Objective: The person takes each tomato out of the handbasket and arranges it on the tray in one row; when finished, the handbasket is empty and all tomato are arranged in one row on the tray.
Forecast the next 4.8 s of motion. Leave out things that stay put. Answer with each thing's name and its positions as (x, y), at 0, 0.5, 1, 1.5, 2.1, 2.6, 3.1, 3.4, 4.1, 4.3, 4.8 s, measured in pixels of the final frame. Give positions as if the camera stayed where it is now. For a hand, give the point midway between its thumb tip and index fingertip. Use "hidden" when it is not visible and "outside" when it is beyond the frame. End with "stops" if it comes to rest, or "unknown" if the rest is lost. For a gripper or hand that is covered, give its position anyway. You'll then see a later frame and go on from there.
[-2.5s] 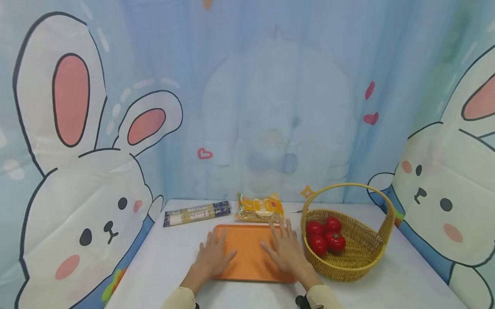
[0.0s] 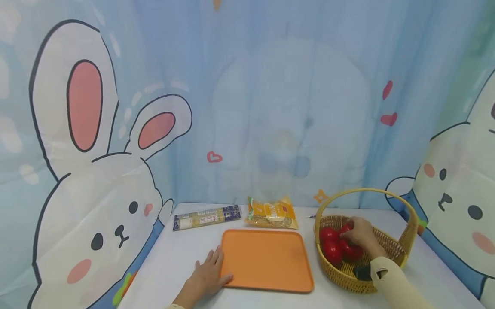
red tomato: (347, 228) (350, 231) (353, 231) (347, 225) (344, 226) (324, 234) (282, 242) (265, 245) (240, 257) (237, 257) (234, 252)
right hand: (355, 226) (362, 229) (363, 230) (358, 221) (352, 221) (333, 229) (293, 237) (277, 240) (252, 253) (249, 252) (247, 248)

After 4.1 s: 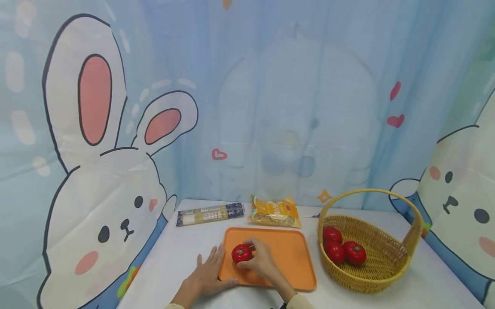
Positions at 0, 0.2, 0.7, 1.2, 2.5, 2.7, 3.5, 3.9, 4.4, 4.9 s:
right hand: (254, 250) (252, 249) (250, 245) (249, 244) (337, 218) (346, 217) (341, 223) (341, 230) (344, 229) (347, 227)

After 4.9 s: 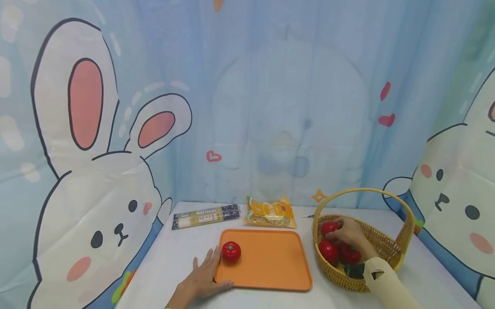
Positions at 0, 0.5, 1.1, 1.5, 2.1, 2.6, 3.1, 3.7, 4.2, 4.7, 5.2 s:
red tomato: (330, 228) (334, 222) (336, 220) (336, 226) (316, 242) (286, 255) (266, 258) (256, 257) (254, 251) stops
right hand: (342, 226) (343, 222) (342, 217) (340, 220) (320, 238) (294, 251) (274, 254) (266, 253) (264, 248) stops

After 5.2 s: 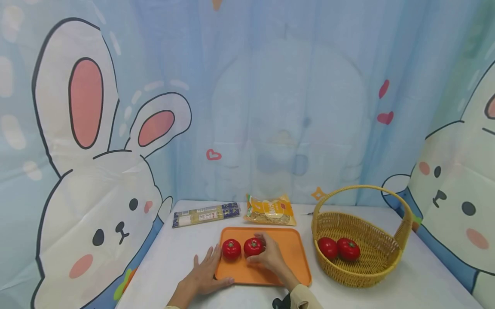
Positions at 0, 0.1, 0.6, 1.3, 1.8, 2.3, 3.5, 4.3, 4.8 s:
right hand: (264, 243) (265, 242) (279, 231) (336, 226) (347, 224) (350, 234) (355, 240) (354, 233) (349, 237)

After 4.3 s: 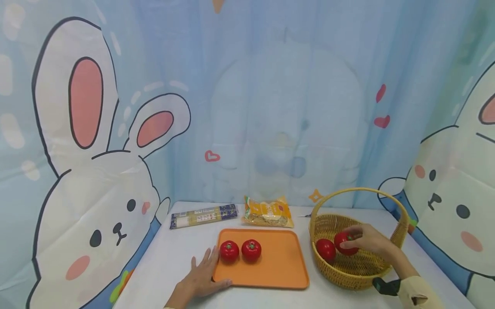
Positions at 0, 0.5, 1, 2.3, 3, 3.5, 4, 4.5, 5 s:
red tomato: (346, 243) (343, 245) (326, 249) (282, 254) (275, 250) stops
right hand: (351, 235) (347, 238) (332, 243) (292, 248) (286, 244) (286, 241) (298, 232) (330, 232) (337, 233)

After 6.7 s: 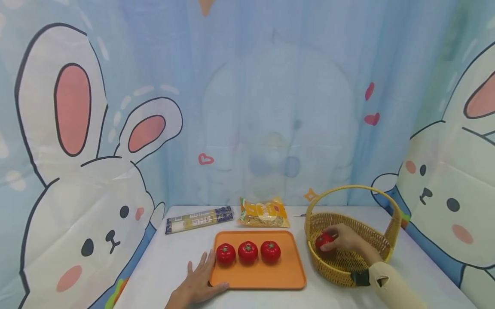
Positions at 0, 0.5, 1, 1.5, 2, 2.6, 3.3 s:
red tomato: (326, 243) (327, 234) (324, 235) (308, 238) (296, 245) (290, 248) (289, 250)
right hand: (333, 237) (335, 230) (332, 231) (317, 233) (307, 240) (303, 243) (303, 246)

